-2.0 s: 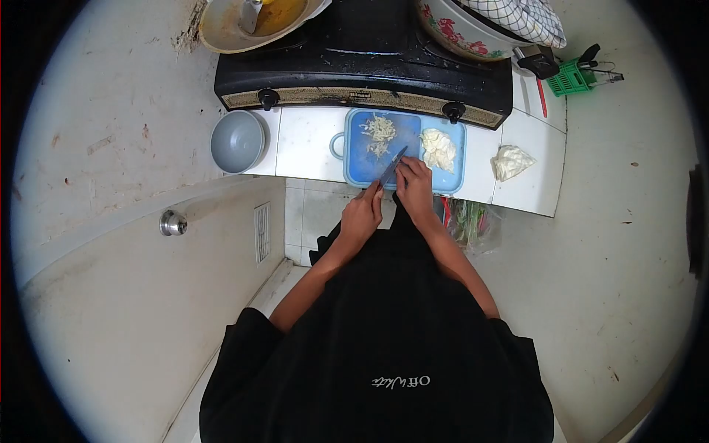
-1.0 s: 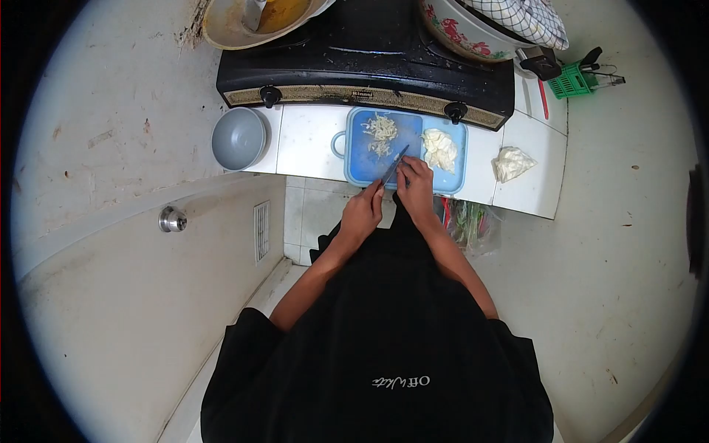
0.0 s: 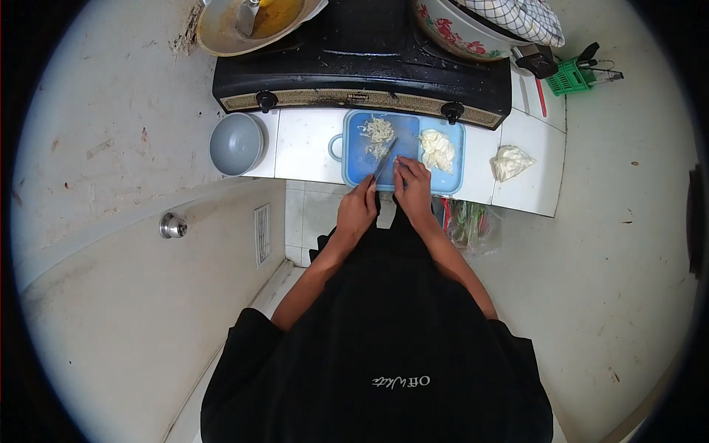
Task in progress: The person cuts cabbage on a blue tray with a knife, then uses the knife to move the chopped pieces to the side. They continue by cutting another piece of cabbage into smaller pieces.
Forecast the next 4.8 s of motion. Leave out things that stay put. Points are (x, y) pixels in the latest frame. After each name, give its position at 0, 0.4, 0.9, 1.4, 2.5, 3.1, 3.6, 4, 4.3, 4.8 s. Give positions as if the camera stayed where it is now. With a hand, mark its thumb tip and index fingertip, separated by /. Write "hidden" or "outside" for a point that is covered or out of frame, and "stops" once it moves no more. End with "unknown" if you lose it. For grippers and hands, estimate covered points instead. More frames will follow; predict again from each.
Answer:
small kitchen knife: (382, 164) (389, 170) stops
left hand: (373, 186)/(371, 176) (378, 193)/(378, 184) (376, 190)/(376, 182) (376, 186)/(376, 177) (377, 189)/(377, 181) (380, 191)/(379, 183) (379, 194)/(378, 185) (380, 191)/(378, 182) (380, 196)/(381, 187) (379, 190)/(378, 182)

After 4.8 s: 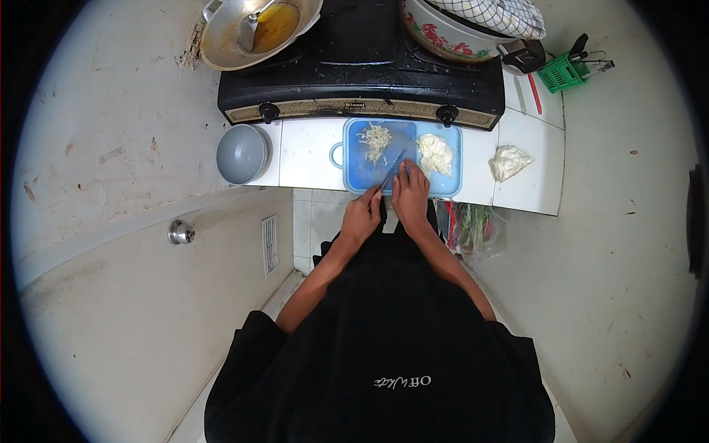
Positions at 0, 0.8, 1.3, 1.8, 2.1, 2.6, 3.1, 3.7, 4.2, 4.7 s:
small kitchen knife: (390, 174) (375, 165) (382, 176) (378, 175) (375, 172) stops
folded cabbage leaf piece: hidden (429, 171) (426, 174) (426, 173) (414, 174) (400, 163) (400, 165) (397, 165) stops
left hand: (379, 194)/(378, 187) (368, 184)/(366, 177) (370, 193)/(369, 189) (365, 191)/(364, 188) (364, 189)/(363, 188) (360, 183)/(358, 182) (358, 181)/(358, 178) (359, 181)/(358, 180) stops
right hand: (396, 179)/(403, 164) (398, 180)/(403, 165) (426, 180)/(434, 171) (420, 181)/(429, 166) (419, 173)/(421, 168) (407, 166)/(405, 153) (402, 167)/(401, 160) (406, 177)/(398, 166) (402, 164)/(398, 158) (399, 174)/(393, 164)

